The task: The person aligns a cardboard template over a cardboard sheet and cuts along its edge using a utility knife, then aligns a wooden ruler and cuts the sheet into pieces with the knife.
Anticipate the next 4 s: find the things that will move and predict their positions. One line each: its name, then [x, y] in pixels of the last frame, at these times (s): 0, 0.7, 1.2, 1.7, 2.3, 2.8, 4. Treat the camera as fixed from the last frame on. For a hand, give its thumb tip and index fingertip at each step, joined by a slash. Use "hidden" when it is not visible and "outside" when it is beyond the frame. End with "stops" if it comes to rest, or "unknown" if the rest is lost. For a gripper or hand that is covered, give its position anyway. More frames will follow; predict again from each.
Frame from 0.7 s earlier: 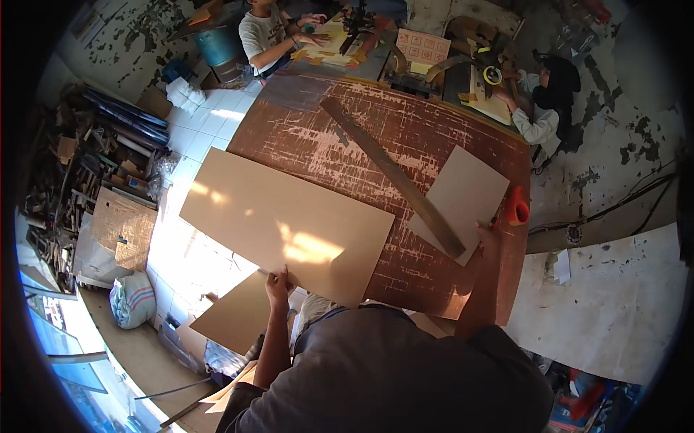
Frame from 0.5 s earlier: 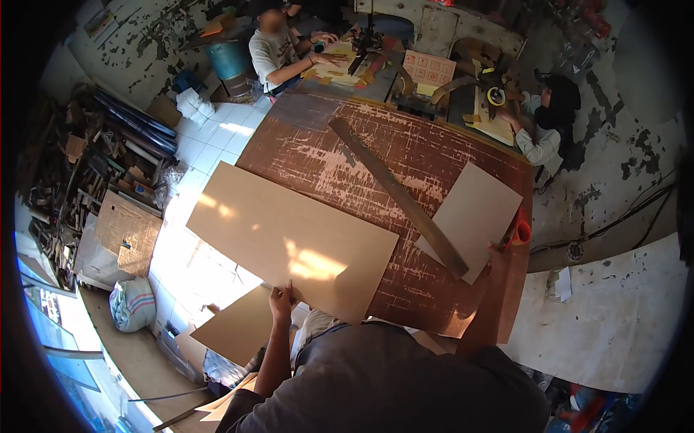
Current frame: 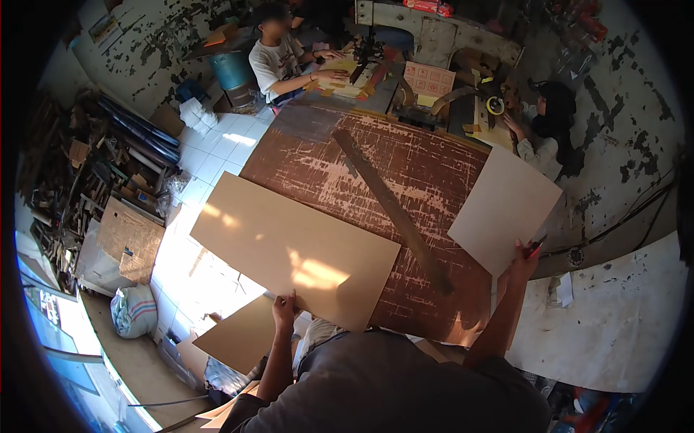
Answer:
large brown cardboard sheet: [295, 248] [272, 252] [277, 253] [278, 251] [290, 250] stops
grey cardboard template: [504, 210] [359, 250] [324, 281] [324, 282] [329, 278] stops
red utility knife: [534, 247] [407, 224] [348, 240] [349, 245] [392, 250] [399, 261] [405, 262]
left hand: [293, 292]/[292, 296] [313, 306]/[316, 316] [321, 310]/[324, 322] [321, 312]/[324, 321] [322, 310]/[324, 320] [321, 310]/[323, 320] [291, 298]/[273, 292]
right hand: [520, 238]/[529, 234] [392, 239]/[403, 234] [346, 254]/[352, 244] [346, 257]/[353, 244] [387, 260]/[391, 255] [389, 270]/[394, 273] [392, 268]/[395, 265]

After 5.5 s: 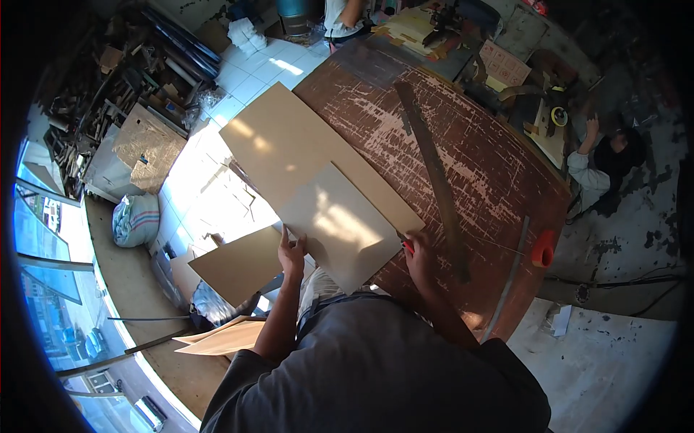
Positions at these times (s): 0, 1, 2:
left hand: [304, 238]/[283, 225] [336, 287]/[341, 277] [339, 290]/[341, 283]

